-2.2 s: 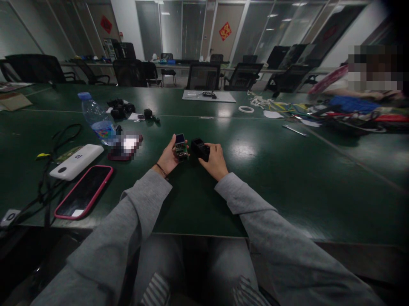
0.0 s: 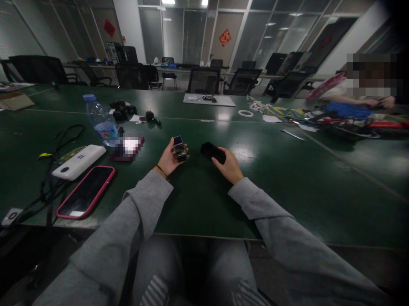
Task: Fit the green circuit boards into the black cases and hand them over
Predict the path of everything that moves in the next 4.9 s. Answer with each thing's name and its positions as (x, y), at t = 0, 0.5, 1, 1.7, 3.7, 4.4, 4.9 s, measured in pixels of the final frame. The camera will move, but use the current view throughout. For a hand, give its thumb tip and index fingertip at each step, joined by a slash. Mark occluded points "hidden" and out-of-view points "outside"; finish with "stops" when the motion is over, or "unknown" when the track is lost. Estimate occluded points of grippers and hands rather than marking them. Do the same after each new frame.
green circuit board with small screen: (180, 150) (179, 150) (180, 150) (194, 145) hidden hidden hidden
black plastic case: (213, 153) (239, 159) (368, 187) (368, 187) (368, 187) (368, 187) (242, 157)
left hand: (174, 138)/(183, 142) (173, 139)/(183, 143) (172, 140)/(183, 143) (177, 135)/(187, 139) (185, 144)/(177, 149) stops

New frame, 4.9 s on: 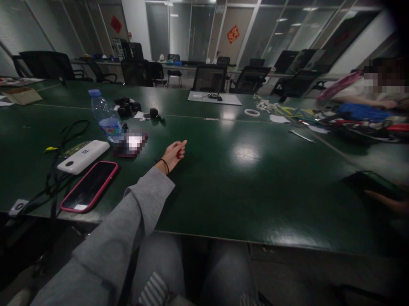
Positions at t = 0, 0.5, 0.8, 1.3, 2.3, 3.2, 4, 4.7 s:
green circuit board with small screen: hidden hidden (203, 144) (194, 149) (193, 150) hidden hidden hidden
black plastic case: (249, 157) (213, 148) (202, 145) (193, 150) (192, 149) (203, 141) (189, 150) (191, 149)
left hand: (189, 141)/(181, 146) (188, 142)/(183, 144) (193, 143)/(189, 141) (190, 141)/(189, 140) (191, 141)/(189, 136) (190, 138)/(193, 140) (187, 138)/(193, 144) (190, 138)/(200, 144)

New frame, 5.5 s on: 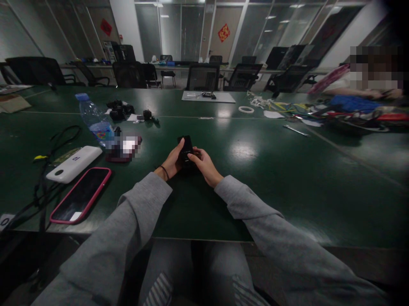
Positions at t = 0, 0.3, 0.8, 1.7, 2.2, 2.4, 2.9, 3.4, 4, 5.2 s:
black plastic case: (185, 151) (185, 152) (184, 151) (187, 150) (190, 146) (202, 137) (200, 150) (198, 151) (199, 150) (194, 147)
left hand: (183, 138)/(196, 146) (189, 144)/(194, 144) (188, 144)/(192, 142) (178, 137)/(190, 141) (173, 137)/(189, 142) (173, 136)/(188, 143) (175, 136)/(185, 140) (176, 136)/(184, 144) (186, 144)/(183, 146) (180, 138)/(188, 143)
right hand: (188, 154)/(192, 150) (188, 155)/(191, 150) (185, 157)/(190, 150) (180, 161)/(191, 145) (188, 155)/(196, 137) (198, 147)/(209, 129) (199, 155)/(205, 141) (198, 157)/(205, 143) (201, 157)/(204, 145) (195, 150)/(199, 141)

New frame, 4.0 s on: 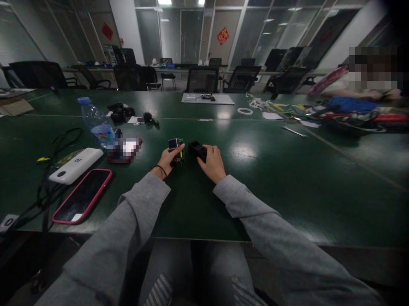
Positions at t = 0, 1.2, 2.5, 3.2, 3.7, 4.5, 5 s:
left hand: (185, 146)/(182, 148) (180, 140)/(187, 144) (176, 139)/(181, 142) (171, 138)/(180, 143) stops
right hand: (200, 158)/(203, 147) (194, 151)/(197, 142) (196, 151)/(199, 145) (207, 148)/(205, 147) (209, 148)/(206, 148) (199, 157)/(210, 144) (200, 153)/(210, 140)

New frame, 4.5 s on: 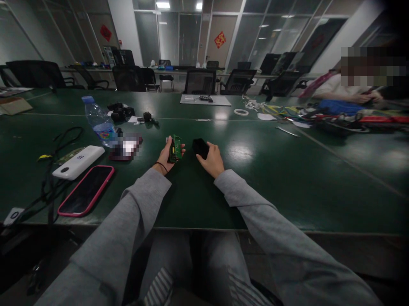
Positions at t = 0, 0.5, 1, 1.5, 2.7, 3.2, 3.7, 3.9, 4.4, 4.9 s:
green circuit board with small screen: (176, 149) (176, 149) (180, 147) (179, 147) (268, 141) (345, 172) stops
left hand: (171, 136)/(180, 141) (171, 137)/(180, 142) (174, 139)/(182, 142) (179, 139)/(179, 141) (178, 137)/(180, 139) (175, 138)/(178, 139) stops
right hand: (198, 155)/(208, 142) (199, 150)/(208, 137) (200, 148)/(205, 136) (204, 145)/(214, 140) (263, 150)/(272, 139) (339, 176)/(353, 177) (225, 142)/(228, 145) (198, 153)/(205, 150) (208, 157)/(207, 143) (203, 151)/(210, 145)

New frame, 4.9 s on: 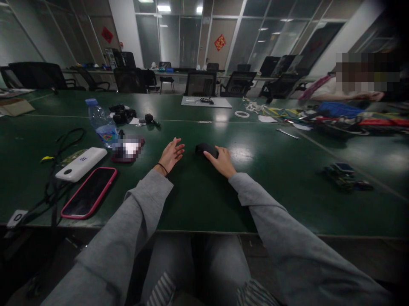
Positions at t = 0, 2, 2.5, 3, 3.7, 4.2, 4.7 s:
black plastic case: (207, 151) hidden hidden (283, 156) (197, 158) (196, 158) (198, 155)
left hand: (177, 138)/(181, 140) (179, 141)/(182, 142) (179, 141)/(182, 141) (180, 142)/(183, 142) (191, 148)/(191, 151) (192, 150)/(191, 153) (192, 147)/(187, 145)

